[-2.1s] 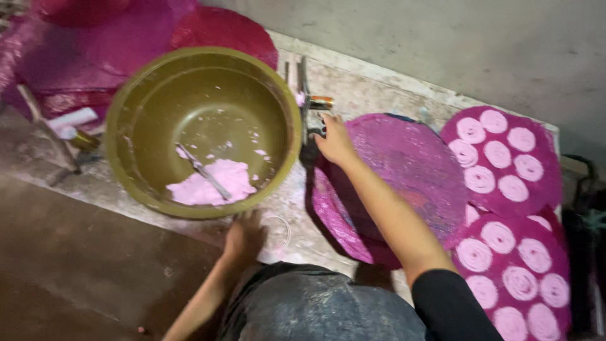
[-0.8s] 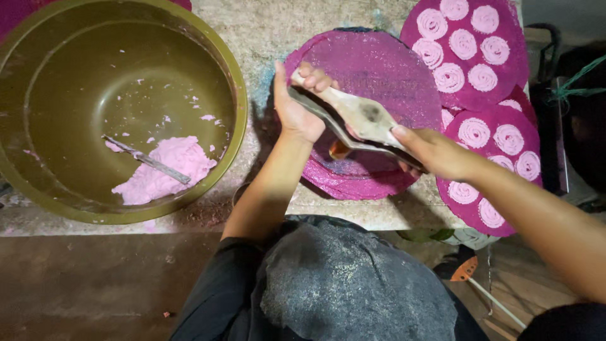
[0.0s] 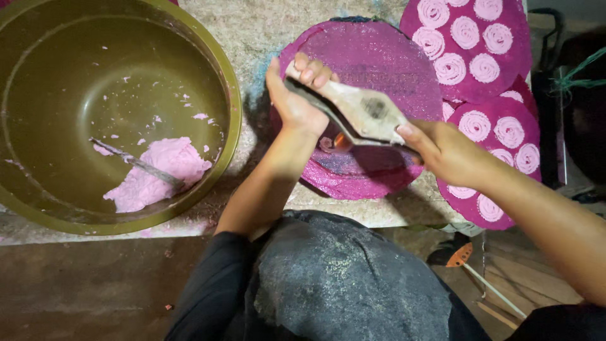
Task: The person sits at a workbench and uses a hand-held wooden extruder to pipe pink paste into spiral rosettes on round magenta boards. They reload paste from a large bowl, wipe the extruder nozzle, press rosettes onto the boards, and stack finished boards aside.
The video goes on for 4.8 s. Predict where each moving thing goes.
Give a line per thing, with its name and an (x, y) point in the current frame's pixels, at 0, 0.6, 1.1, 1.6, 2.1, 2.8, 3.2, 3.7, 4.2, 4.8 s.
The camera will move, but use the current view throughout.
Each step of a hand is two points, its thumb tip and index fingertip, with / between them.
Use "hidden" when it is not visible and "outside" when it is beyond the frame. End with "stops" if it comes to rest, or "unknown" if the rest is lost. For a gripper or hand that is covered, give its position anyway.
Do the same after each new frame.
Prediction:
wooden extruder with copper nozzle: (363, 116) (362, 98) (373, 100) (367, 120) (397, 116) (403, 92) (454, 100) (482, 131) (471, 135) (466, 134)
left hand: (272, 55)/(296, 70) (272, 33)/(298, 50) (285, 35)/(310, 52) (286, 54)/(305, 70) (315, 27)/(340, 53) outside/(359, 20) (366, 148)/(375, 132) (367, 124)/(367, 119) (334, 114)/(338, 110) (301, 125)/(306, 121)
right hand: (398, 126)/(399, 142) (399, 112)/(395, 120) (409, 114)/(407, 128) (406, 130)/(405, 151) (440, 138)/(437, 168) (440, 117)/(437, 142) (493, 137)/(452, 146) (503, 176)/(459, 166) (488, 179)/(447, 172) (484, 180)/(447, 172)

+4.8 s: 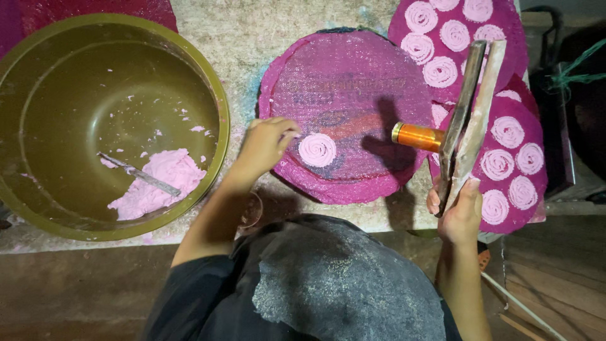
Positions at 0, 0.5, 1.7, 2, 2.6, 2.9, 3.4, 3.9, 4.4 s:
wooden extruder with copper nozzle: (460, 135) (472, 127) (169, 233) (192, 181) (91, 163) (92, 176) (100, 186) (97, 181) (142, 156)
thin paste spatula: (139, 173) (139, 173) (139, 173) (139, 173) (139, 173) (176, 178) (195, 134) (190, 179) (169, 143)
left hand: (295, 133)/(300, 129) (173, 146)/(159, 140) (147, 231)/(150, 211) (170, 202)/(190, 201) (127, 181)/(112, 165) (123, 170)/(86, 164) (130, 172)/(86, 167) (127, 167)/(95, 167) (163, 170)/(129, 139)
right hand: (481, 181)/(445, 174) (490, 174)/(450, 170) (249, 274)/(267, 248) (252, 126)/(239, 128) (176, 124)/(163, 122) (169, 163)/(164, 152) (216, 126)/(219, 126) (218, 175)/(216, 173) (214, 129)/(207, 120)

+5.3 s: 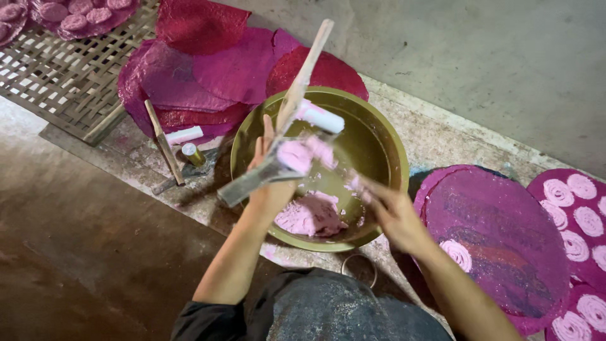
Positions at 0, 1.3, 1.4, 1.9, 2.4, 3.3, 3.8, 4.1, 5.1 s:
wooden extruder with copper nozzle: (284, 142) (315, 187) (304, 177) (266, 152) (229, 125) (456, 281) (510, 292) (561, 300) (512, 269)
thin paste spatula: (343, 172) (338, 202) (337, 193) (326, 167) (301, 187) (297, 200) stops
round magenta mesh board stack: (492, 244) (492, 244) (492, 244) (492, 244) (492, 244) (492, 244) (492, 244) (462, 236) (490, 239)
left hand: (300, 159)/(295, 143) (318, 196)/(323, 165) (308, 194)/(310, 163) (286, 167)/(273, 137) (250, 147)/(237, 120) (429, 294)/(439, 270) (490, 313)/(500, 290) (442, 201)/(420, 159) (468, 201)/(491, 186)
right hand: (361, 201)/(351, 182) (359, 217)/(352, 202) (384, 214)/(372, 199) (371, 199)/(364, 182) (320, 213)/(310, 189) (538, 336)/(579, 298) outside/(501, 309) outside/(521, 316) (561, 313)/(507, 316)

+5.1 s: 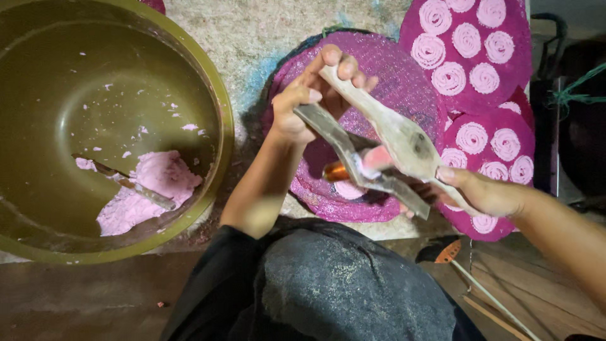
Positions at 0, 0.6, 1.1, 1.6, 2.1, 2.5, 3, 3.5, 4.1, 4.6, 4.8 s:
wooden extruder with copper nozzle: (383, 150) (373, 119) (370, 110) (371, 106) (385, 100) (367, 126) (408, 131) (396, 99) (434, 124) (485, 137) (492, 133)
left hand: (313, 98)/(331, 66) (277, 46)/(297, 46) (270, 27)/(296, 25) (271, 17)/(299, 16) (282, 15)/(313, 15) (261, 36)/(295, 40) (321, 23)/(374, 17) (353, 122)/(363, 103) (312, 119)/(321, 105) (143, 135)/(141, 130) (152, 158)/(152, 153)
right hand: (435, 170)/(398, 183) (418, 143)/(404, 176) (423, 136)/(410, 171) (420, 131)/(408, 165) (430, 123)/(419, 161) (417, 144)/(405, 185) (462, 159)/(427, 179) (440, 126)/(408, 153) (474, 167)/(416, 150) (516, 191)/(446, 162) (521, 190)/(451, 161)

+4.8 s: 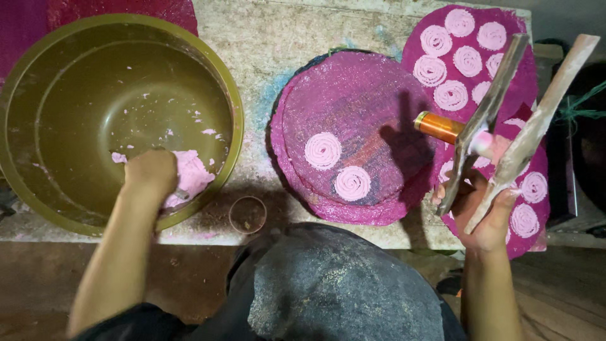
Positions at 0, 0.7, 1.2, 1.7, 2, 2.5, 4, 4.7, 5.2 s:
wooden extruder with copper nozzle: (490, 142) (509, 172) (474, 165) (359, 155) (340, 128) (338, 119) (355, 103) (332, 133) (367, 150)
left hand: (176, 160)/(176, 156) (306, 137)/(321, 108) (287, 156)/(275, 126) (265, 77)/(316, 66) (252, 58)/(280, 69) (237, 43)/(271, 55) (268, 27)/(298, 40) (244, 52)/(273, 64) (300, 65)/(330, 74)
right hand: (521, 197)/(454, 172) (530, 228)/(477, 187) (510, 213)/(453, 189) (404, 163)/(385, 190) (379, 147)/(381, 165) (376, 137)/(376, 151) (389, 120)/(391, 142) (370, 147)/(366, 164) (406, 168)/(396, 198)

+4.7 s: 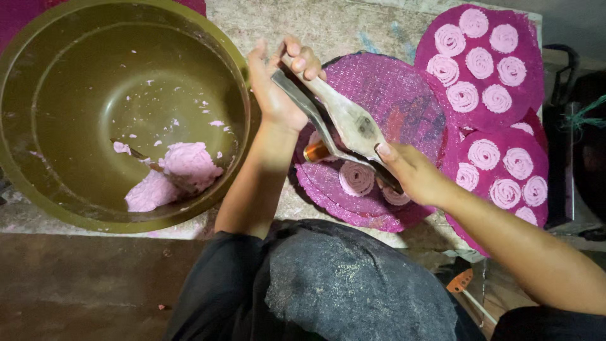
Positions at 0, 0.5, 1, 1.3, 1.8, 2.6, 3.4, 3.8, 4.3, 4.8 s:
wooden extruder with copper nozzle: (346, 131) (379, 149) (380, 155) (401, 147) (439, 165) (465, 170) (358, 123) (352, 116) (359, 108) (366, 103)
left hand: (261, 42)/(290, 56) (317, 59)/(348, 70) (325, 161)/(328, 137) (329, 159)/(349, 148) (315, 163)/(337, 131) (298, 122)/(290, 99) (277, 52)/(303, 75) (270, 50)/(294, 72) (272, 40)/(297, 62) (279, 34)/(302, 55)
right hand: (383, 147)/(375, 163) (417, 168)/(403, 198) (411, 180)/(391, 199) (426, 177)/(398, 189) (461, 206)/(413, 193) (483, 212)/(433, 198) (394, 139)/(391, 155) (384, 132)/(385, 136) (393, 124)/(391, 126) (398, 119)/(398, 128)

